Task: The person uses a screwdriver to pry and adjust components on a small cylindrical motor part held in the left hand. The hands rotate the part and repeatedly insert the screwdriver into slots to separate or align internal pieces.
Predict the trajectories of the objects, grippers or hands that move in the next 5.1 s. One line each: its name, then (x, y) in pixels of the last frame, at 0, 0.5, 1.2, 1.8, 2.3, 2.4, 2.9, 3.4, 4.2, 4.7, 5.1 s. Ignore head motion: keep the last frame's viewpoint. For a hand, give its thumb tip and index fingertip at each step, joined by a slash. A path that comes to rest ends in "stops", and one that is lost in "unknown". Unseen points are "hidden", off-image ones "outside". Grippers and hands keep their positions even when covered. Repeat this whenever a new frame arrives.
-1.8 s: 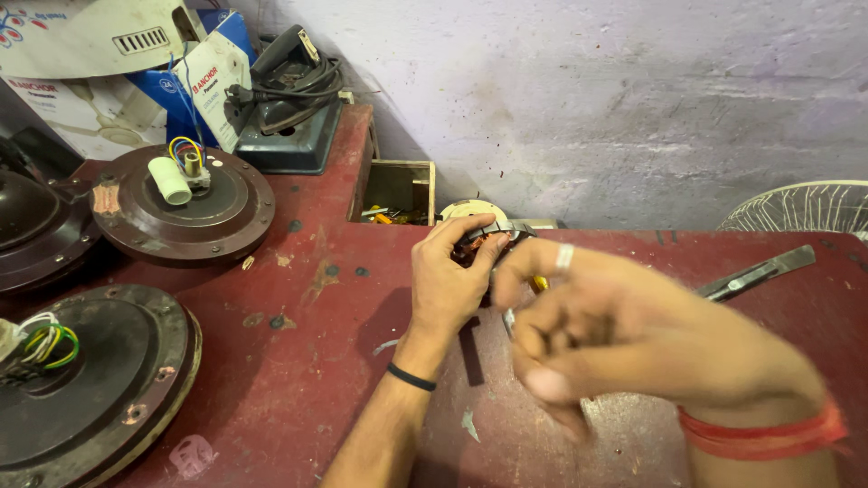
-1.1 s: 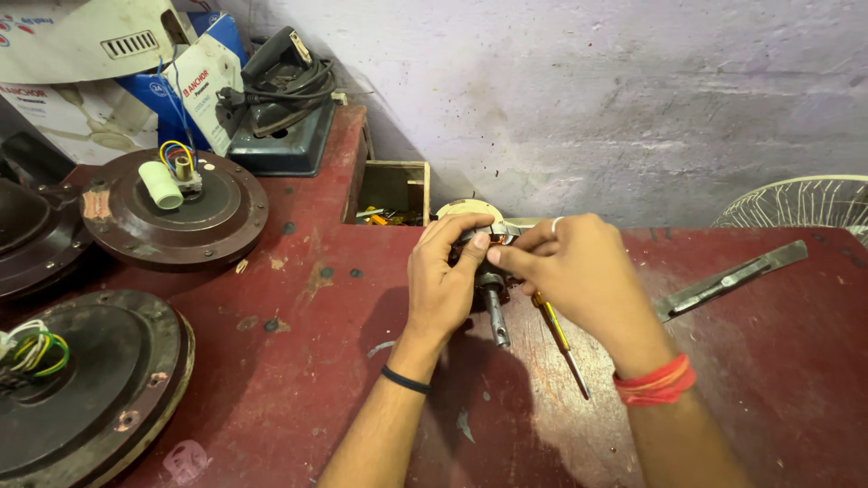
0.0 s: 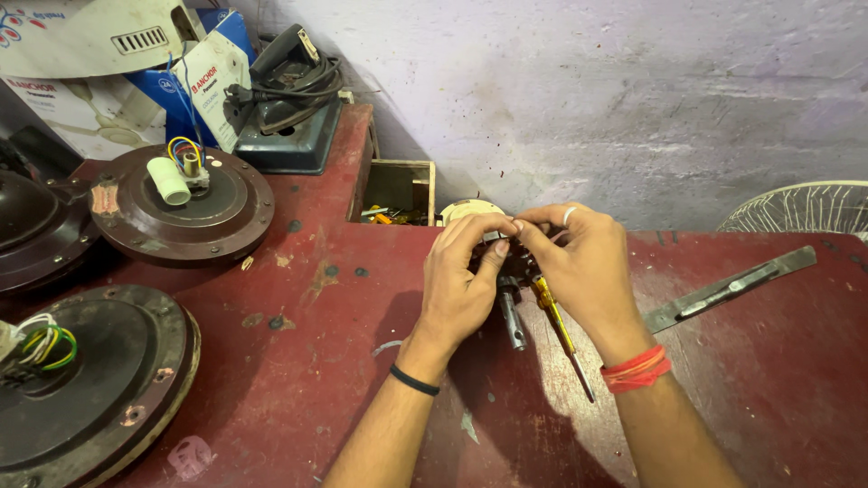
thin copper wire strand: hidden hidden hidden hidden hidden hidden hidden hidden hidden (490, 281) (482, 298)
left hand: (507, 240)/(508, 228) (507, 238)/(508, 222) (515, 241)/(507, 221) (506, 246)/(502, 219) (501, 240)/(502, 220) (499, 243)/(502, 219) (504, 244)/(503, 224) (511, 249)/(502, 226) (512, 250)/(509, 215) (500, 241)/(493, 214) (495, 235)/(490, 211)
right hand: (525, 223)/(523, 218) (528, 236)/(530, 232) (529, 234)/(521, 229) (529, 239)/(527, 232) (528, 236)/(524, 232) (527, 235)/(523, 230) (536, 237)/(535, 228) (529, 238)/(539, 233) (537, 290)/(540, 291) (490, 375)/(484, 380) (462, 485)/(452, 485)

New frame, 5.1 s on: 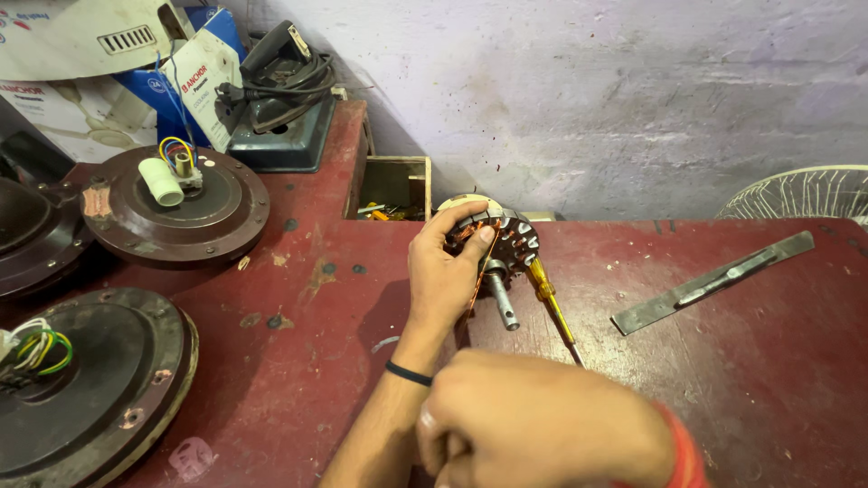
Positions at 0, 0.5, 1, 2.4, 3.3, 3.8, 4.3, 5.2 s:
thin copper wire strand: (476, 291) (486, 340) (487, 262) (515, 223) (540, 337) (540, 323) (519, 305) (475, 265)
left hand: (489, 229)/(483, 206) (490, 232)/(488, 211) (495, 228)/(486, 207) (494, 243)/(509, 234) (496, 246)/(503, 208) (493, 245)/(501, 210) (500, 240)/(495, 216) (478, 229)/(485, 203)
right hand: (460, 478)/(450, 477) (497, 262)/(508, 263) (473, 350)/(472, 351) (524, 218)/(524, 210) (535, 236)/(536, 230) (541, 238)/(540, 226) (536, 242)/(536, 242) (450, 355)/(447, 356)

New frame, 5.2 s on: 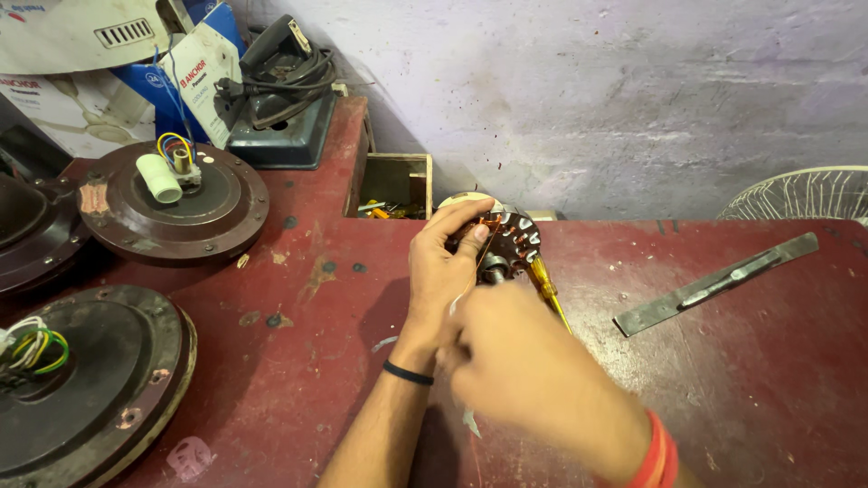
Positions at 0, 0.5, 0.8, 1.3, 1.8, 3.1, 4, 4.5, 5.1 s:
motor stator with copper windings and shaft: (499, 240) (497, 243) (501, 239) (502, 244) (510, 253) (515, 252) (510, 247) stops
thin copper wire strand: (479, 264) (475, 332) (473, 371) (504, 385) (535, 366) (527, 198) (529, 338) (515, 347) (541, 344)
left hand: (482, 228)/(489, 202) (487, 229)/(491, 202) (493, 224)/(496, 203) (499, 230)/(502, 213) (508, 239)/(518, 217) (507, 241)/(518, 213) (506, 239)/(504, 208) (511, 231)/(505, 210) (511, 233)/(500, 211)
right hand: (453, 356)/(450, 357) outside (501, 266)/(513, 278) (511, 282)/(517, 283) (540, 221)/(537, 229) (535, 208)/(529, 196) (525, 224)/(527, 219) (519, 232)/(526, 224) (527, 235)/(523, 224)

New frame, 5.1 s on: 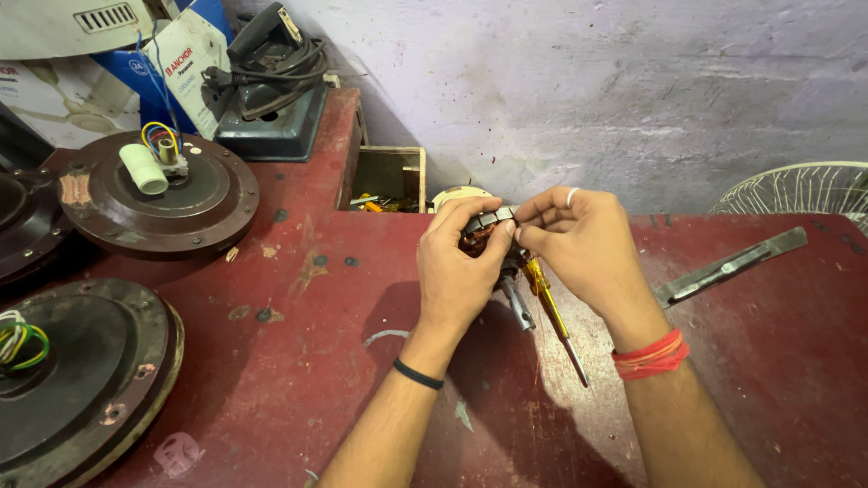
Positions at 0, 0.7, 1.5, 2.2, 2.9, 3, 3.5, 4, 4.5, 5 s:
thin copper wire strand: (536, 339) hidden hidden hidden (523, 375) (515, 361) (468, 285) (468, 283) stops
left hand: (508, 226)/(497, 204) (499, 231)/(496, 207) (504, 232)/(498, 211) (501, 243)/(497, 220) (493, 240)/(490, 211) (494, 239)/(488, 212) (491, 234)/(486, 206) stops
right hand: (523, 229)/(519, 217) (517, 234)/(520, 225) (533, 220)/(535, 217) (532, 248)/(531, 247) (530, 281)/(516, 287) (514, 288)/(500, 295) (419, 421)/(419, 418) (489, 254)/(505, 265) (504, 247)/(503, 254) (428, 385)/(426, 385)

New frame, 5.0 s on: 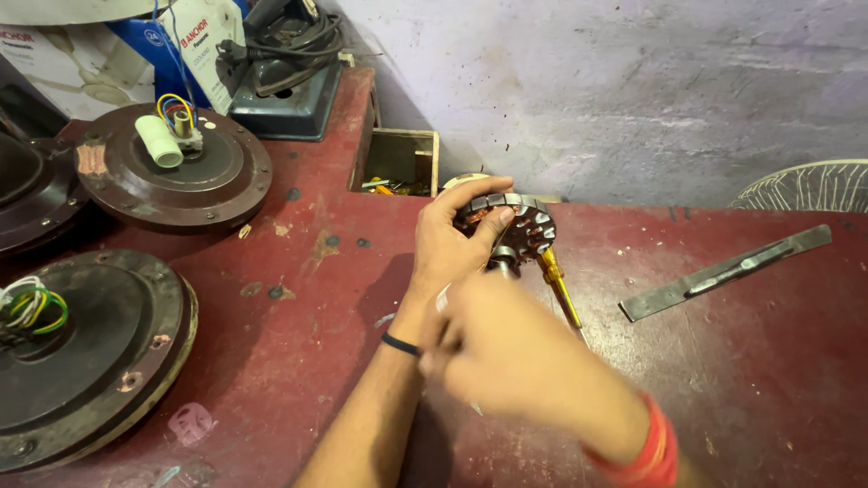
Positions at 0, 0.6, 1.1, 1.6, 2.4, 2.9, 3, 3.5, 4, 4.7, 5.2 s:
thin copper wire strand: (486, 260) (473, 354) (512, 369) (548, 384) (552, 373) (565, 379) (569, 386) (521, 347) (463, 301) (483, 273) (497, 254)
left hand: (511, 213)/(507, 183) (507, 214)/(522, 193) (496, 232)/(521, 235) (509, 214)/(514, 172) (511, 222)/(515, 182) (509, 222)/(511, 192) (507, 220)/(507, 195) (517, 219)/(519, 191) (503, 215)/(512, 190) stops
right hand: (440, 365)/(437, 364) (496, 251)/(525, 268) (517, 304)/(518, 313) (543, 180)/(540, 191) (542, 221)/(546, 211) (539, 238)/(536, 243) (539, 249)/(536, 251) (504, 280)/(512, 290) (406, 463)/(401, 462) (523, 248)/(522, 259) (455, 351)/(447, 347)

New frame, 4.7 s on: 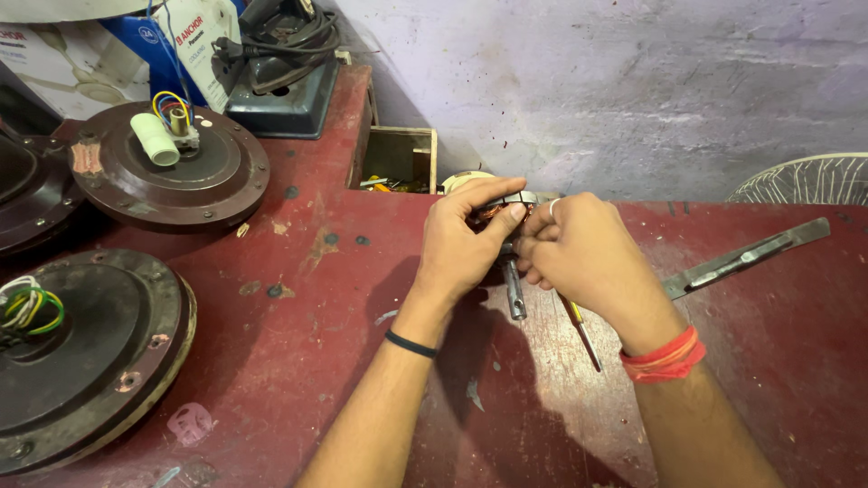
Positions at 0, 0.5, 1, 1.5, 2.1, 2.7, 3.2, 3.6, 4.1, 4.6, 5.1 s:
thin copper wire strand: (484, 267) (497, 248) (508, 257) (526, 327) (548, 409) (541, 377) (537, 386) (534, 394) (529, 404) hidden hidden
left hand: (515, 210)/(516, 184) (508, 208)/(511, 181) (504, 205)/(518, 190) (499, 224)/(527, 221) (522, 211)/(519, 183) (532, 214)/(526, 198) (531, 212)/(535, 185) (528, 217)/(527, 188) (515, 214)/(511, 189) stops
right hand: (524, 243)/(523, 254) (456, 347)/(448, 343) (495, 248)/(528, 280) (528, 264)/(520, 271) (535, 190)/(533, 183) (546, 199)/(548, 193) (546, 215)/(543, 206) (557, 213)/(558, 207) (545, 228)/(539, 231) (523, 306)/(523, 315) (574, 303)/(588, 302)

